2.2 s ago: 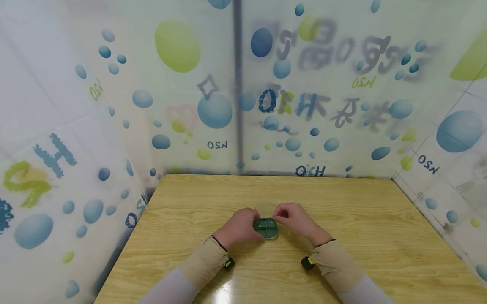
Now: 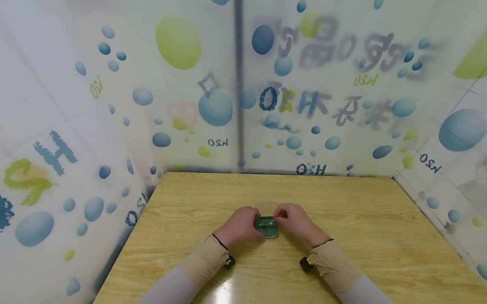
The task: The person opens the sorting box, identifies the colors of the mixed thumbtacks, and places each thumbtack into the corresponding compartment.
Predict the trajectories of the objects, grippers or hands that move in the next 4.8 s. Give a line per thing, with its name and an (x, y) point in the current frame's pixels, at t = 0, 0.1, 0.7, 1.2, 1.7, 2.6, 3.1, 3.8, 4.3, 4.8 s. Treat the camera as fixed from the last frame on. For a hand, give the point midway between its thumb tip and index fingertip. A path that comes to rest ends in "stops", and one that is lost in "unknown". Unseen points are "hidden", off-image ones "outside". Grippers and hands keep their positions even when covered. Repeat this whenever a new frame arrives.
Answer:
right hand: (271, 219) (272, 218) (283, 213) (292, 217) (298, 222) (300, 223) (299, 220) (294, 213) (291, 208) (289, 204)

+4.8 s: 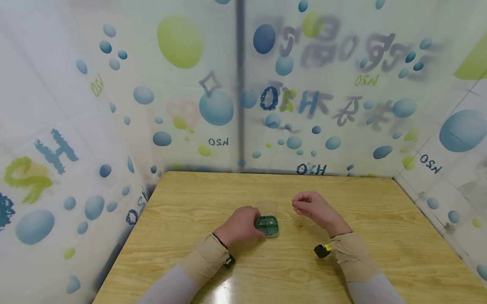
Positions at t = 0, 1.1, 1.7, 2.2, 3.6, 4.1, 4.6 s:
pink thumbtack: (294, 203) (307, 198) (309, 197) (308, 197) (276, 216) (273, 223) (273, 224)
right hand: (289, 204) (304, 196) (308, 196) (306, 196) (272, 219) (269, 224) (269, 227)

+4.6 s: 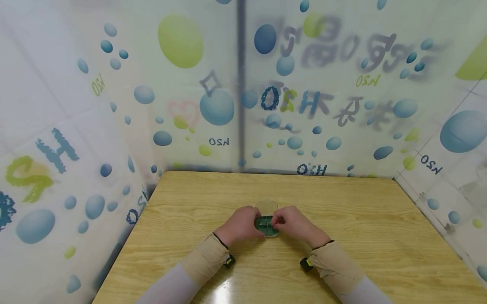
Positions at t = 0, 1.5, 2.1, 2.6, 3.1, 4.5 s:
right hand: (269, 227) (273, 222) (284, 216) (293, 223) stops

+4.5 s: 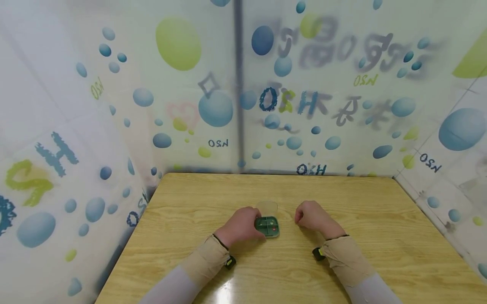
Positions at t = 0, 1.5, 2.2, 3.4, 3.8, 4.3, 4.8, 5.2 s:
red thumbtack: (297, 223) (295, 206) (308, 198) (322, 192) (315, 191) (281, 206) (268, 222) (264, 225)
right hand: (295, 224) (289, 208) (305, 197) (322, 191) (312, 190) (276, 206) (264, 223) (262, 228)

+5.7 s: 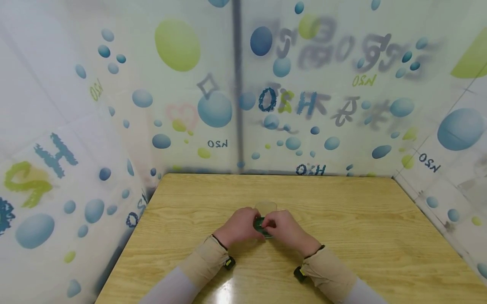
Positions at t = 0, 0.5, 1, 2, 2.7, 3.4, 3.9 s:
left hand: (259, 231) (258, 230) (256, 228) (255, 207) (259, 216) (258, 224) (258, 225)
right hand: (260, 229) (269, 217) (278, 209) (274, 209) (270, 215) (268, 223) (267, 224)

